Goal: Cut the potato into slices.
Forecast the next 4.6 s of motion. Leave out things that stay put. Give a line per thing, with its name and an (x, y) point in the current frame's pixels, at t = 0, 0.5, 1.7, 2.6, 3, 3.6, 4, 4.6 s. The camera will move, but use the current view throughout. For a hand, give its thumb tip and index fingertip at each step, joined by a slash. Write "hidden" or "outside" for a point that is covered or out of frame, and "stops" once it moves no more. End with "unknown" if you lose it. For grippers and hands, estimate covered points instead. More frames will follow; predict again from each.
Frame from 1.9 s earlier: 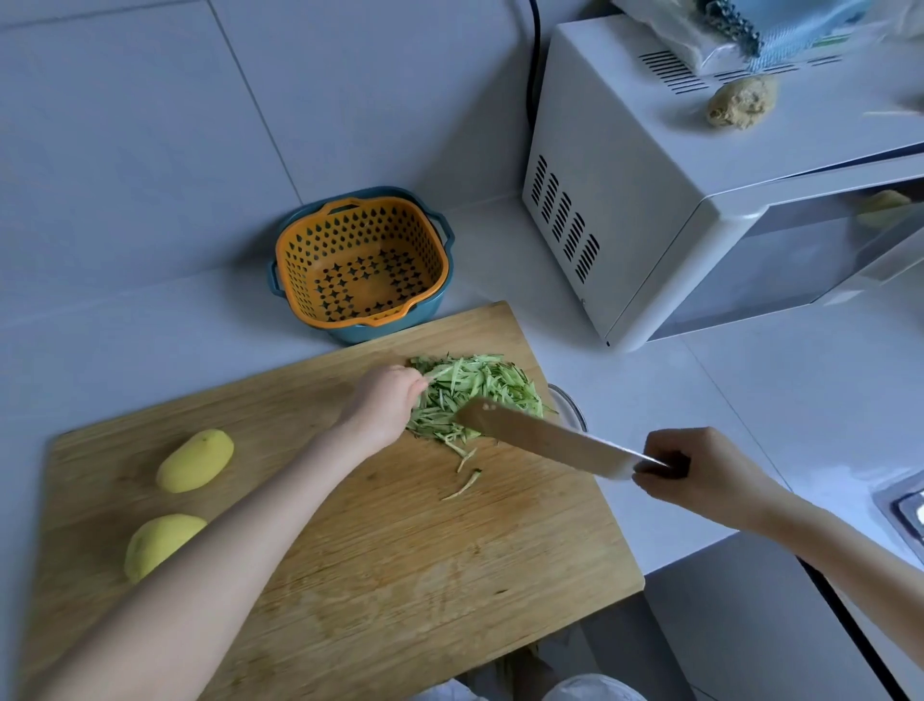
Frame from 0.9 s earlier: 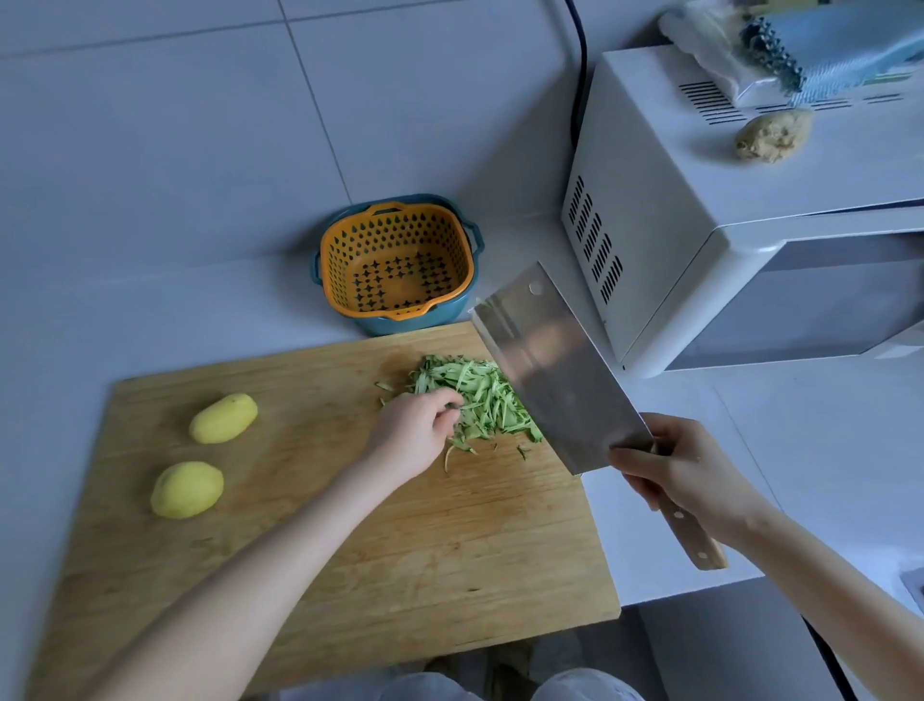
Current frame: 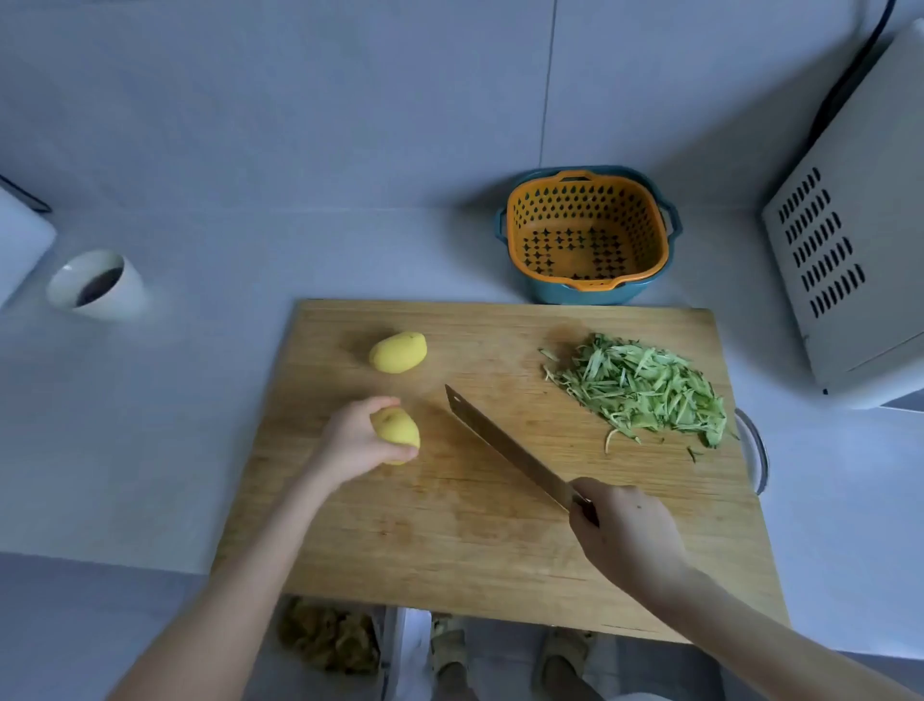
steel cleaver with wooden handle: (517, 452) (472, 457) (419, 481) (407, 455) (407, 455) (405, 472) (411, 475) (407, 457)
peeled yellow potato: (394, 431) (410, 448) (403, 489) stops
left hand: (417, 454)/(399, 400) (437, 462)/(418, 418) (429, 492)/(407, 476) (432, 486)/(410, 471) stops
right hand: (573, 496)/(559, 495) (506, 513)/(506, 548) (468, 525)/(467, 530) (448, 502)/(438, 479) (445, 531)/(423, 469) (450, 506)/(453, 502) (458, 509)/(457, 504) (449, 489)/(452, 500)

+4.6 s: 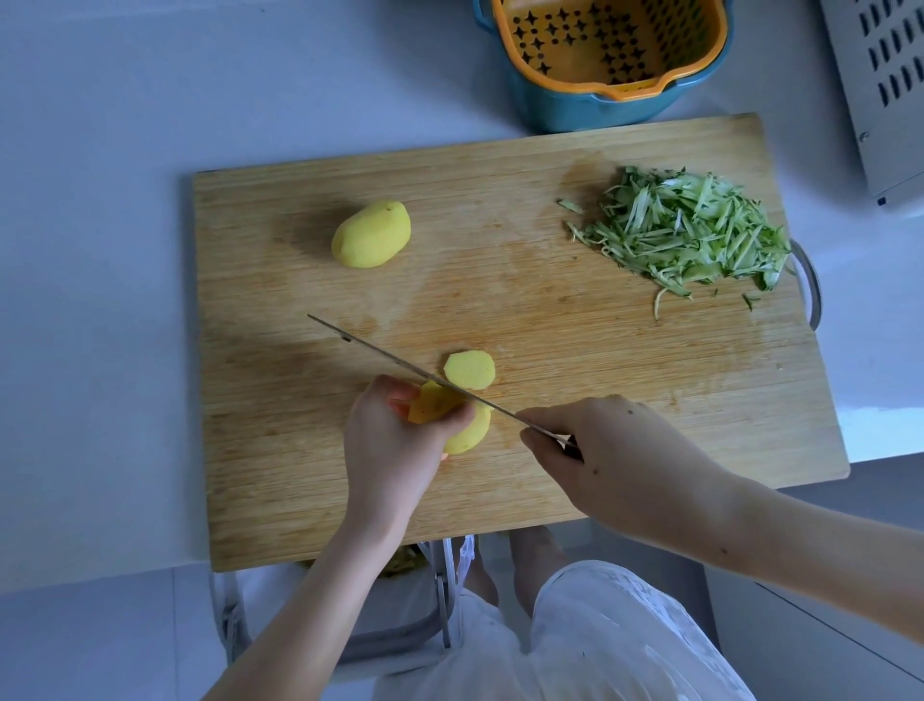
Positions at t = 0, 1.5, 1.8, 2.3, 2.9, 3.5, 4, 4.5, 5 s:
steel cleaver with wooden handle: (445, 383) (452, 399) (456, 392) (417, 373) (421, 374) (447, 402) (435, 389) (405, 373) (441, 406)
left hand: (479, 406)/(447, 399) (468, 406)/(438, 403) (466, 409)/(435, 399) (470, 406)/(438, 400) (466, 405)/(438, 398) (468, 403)/(433, 406) (467, 410)/(432, 406) (461, 412)/(425, 398) (457, 411)/(430, 411)
right hand: (522, 416)/(515, 422) (545, 438)/(537, 447) (545, 435)/(538, 445) (483, 403)/(491, 429) (478, 438)/(449, 372) (539, 442)/(560, 476) (520, 432)/(536, 465) (477, 407)/(470, 406) (545, 452)/(547, 469)

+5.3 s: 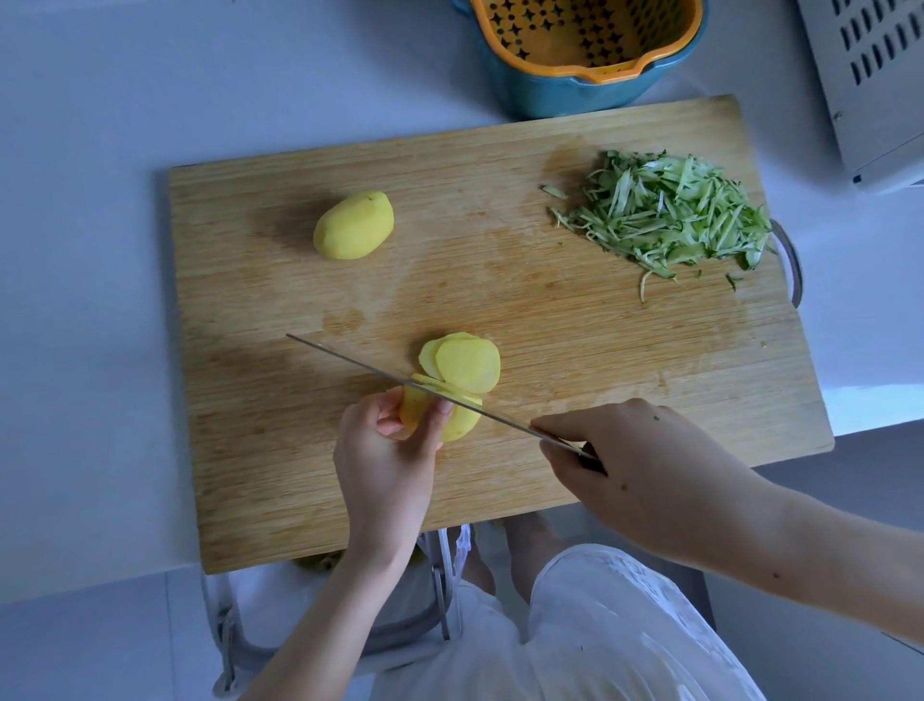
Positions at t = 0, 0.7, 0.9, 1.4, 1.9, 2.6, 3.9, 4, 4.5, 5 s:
steel cleaver with wooden handle: (436, 395) (402, 367) (402, 367) (416, 368) (440, 408) (441, 388) (407, 369) (408, 368) (432, 395) (421, 377)
left hand: (449, 398)/(417, 400) (449, 391)/(413, 391) (456, 406)/(415, 391) (459, 398)/(421, 393) (458, 400)/(440, 391) (457, 395)/(435, 393) (456, 393)/(427, 393) stops
right hand: (539, 430)/(537, 449) (482, 400)/(477, 409) (471, 405)/(477, 383) (478, 402)/(477, 401) (542, 432)/(523, 414) (539, 416)/(522, 415) (478, 425)/(439, 367) (467, 416)/(443, 361) (537, 429)/(533, 424) (513, 412)/(513, 431)

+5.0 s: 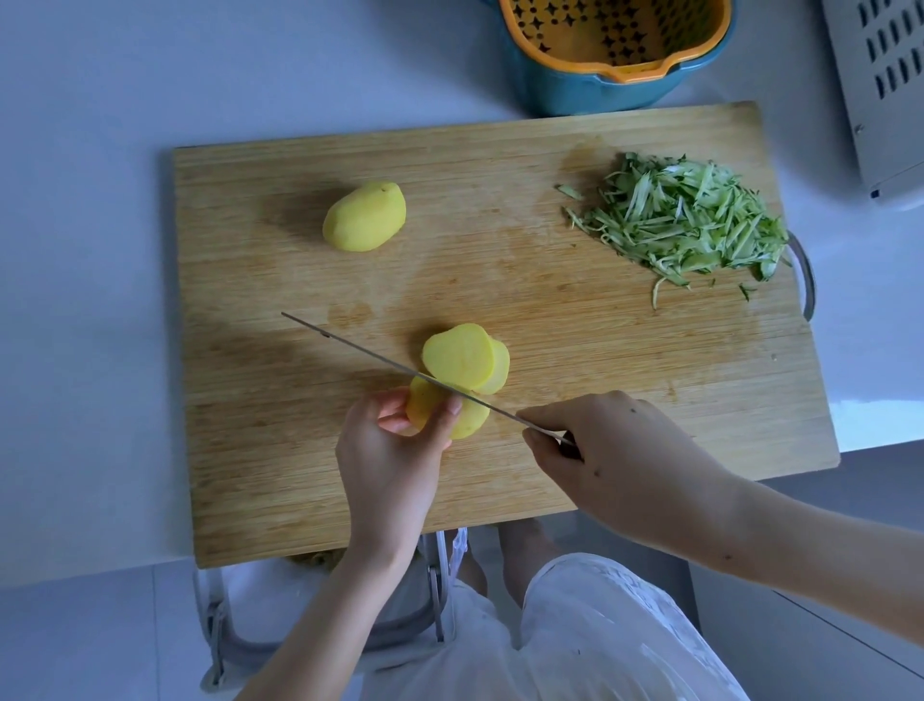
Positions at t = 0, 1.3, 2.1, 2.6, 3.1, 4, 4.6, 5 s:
steel cleaver with wooden handle: (430, 377) (446, 394) (395, 368) (420, 396) (426, 383) (428, 403) (418, 373) (424, 393)
right hand: (525, 417)/(522, 436) (551, 442)/(569, 472) (483, 406)/(477, 418) (550, 444)/(545, 454) (546, 435)/(531, 439) (557, 446)/(530, 433) (513, 414)/(497, 420) (556, 445)/(543, 460)

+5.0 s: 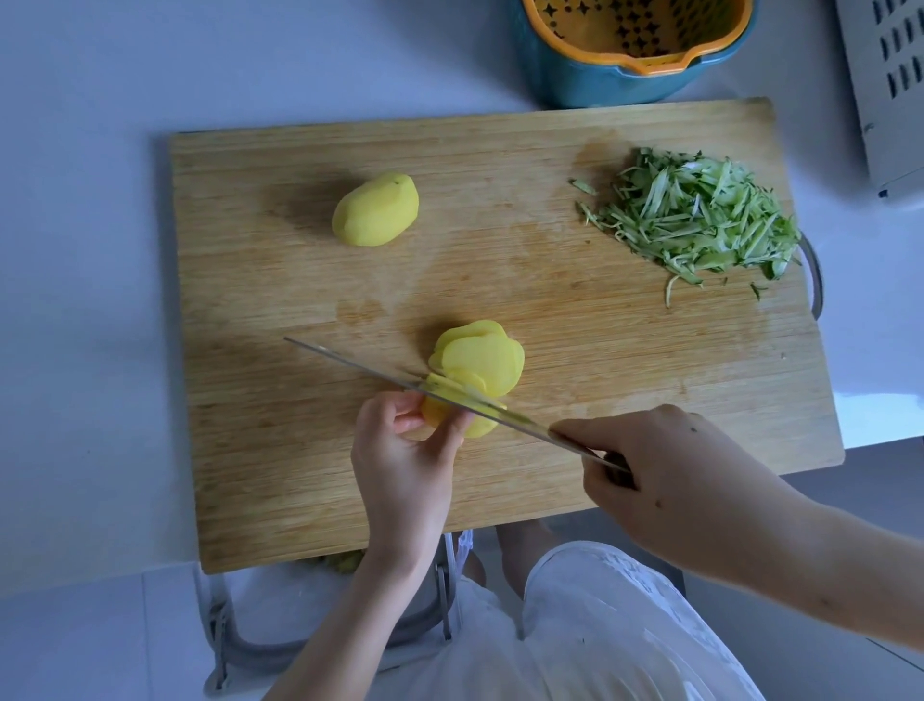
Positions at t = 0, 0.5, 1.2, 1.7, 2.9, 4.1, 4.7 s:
steel cleaver with wooden handle: (445, 396) (424, 375) (446, 395) (425, 378) (449, 364) (427, 383) (409, 362)
right hand: (582, 450)/(569, 464) (536, 420)/(518, 427) (579, 444)/(542, 432) (545, 425)/(523, 421) (544, 424)/(606, 471) (527, 420)/(553, 454) (494, 412)/(509, 392)

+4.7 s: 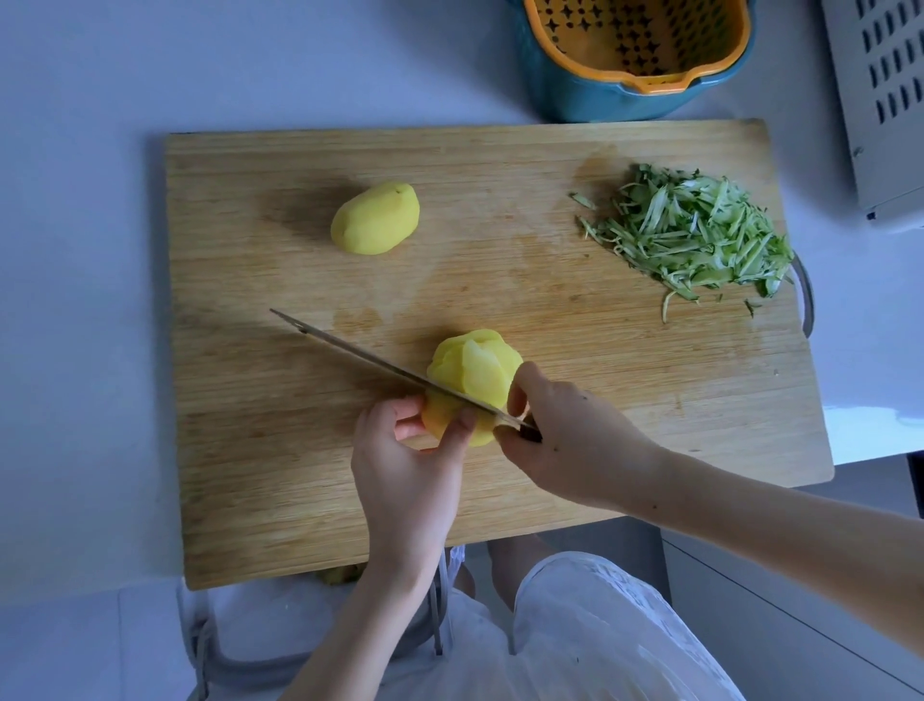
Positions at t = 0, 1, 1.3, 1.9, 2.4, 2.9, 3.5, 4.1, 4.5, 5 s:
steel cleaver with wooden handle: (407, 373) (425, 376) (448, 390) (432, 389) (463, 400) (472, 408) (473, 409) (429, 389) (414, 379) (457, 400)
left hand: (475, 408)/(440, 402) (502, 405)/(446, 395) (473, 413)/(444, 402) (473, 420)/(441, 406) (484, 413)/(446, 405) stops
right hand: (493, 426)/(508, 405) (513, 436)/(513, 415) (529, 467)/(482, 415) (496, 442)/(467, 392) (579, 452)/(616, 490) (580, 459)/(603, 481) (597, 464)/(614, 489) (519, 426)/(558, 454) (486, 413)/(502, 413) (568, 448)/(574, 476)

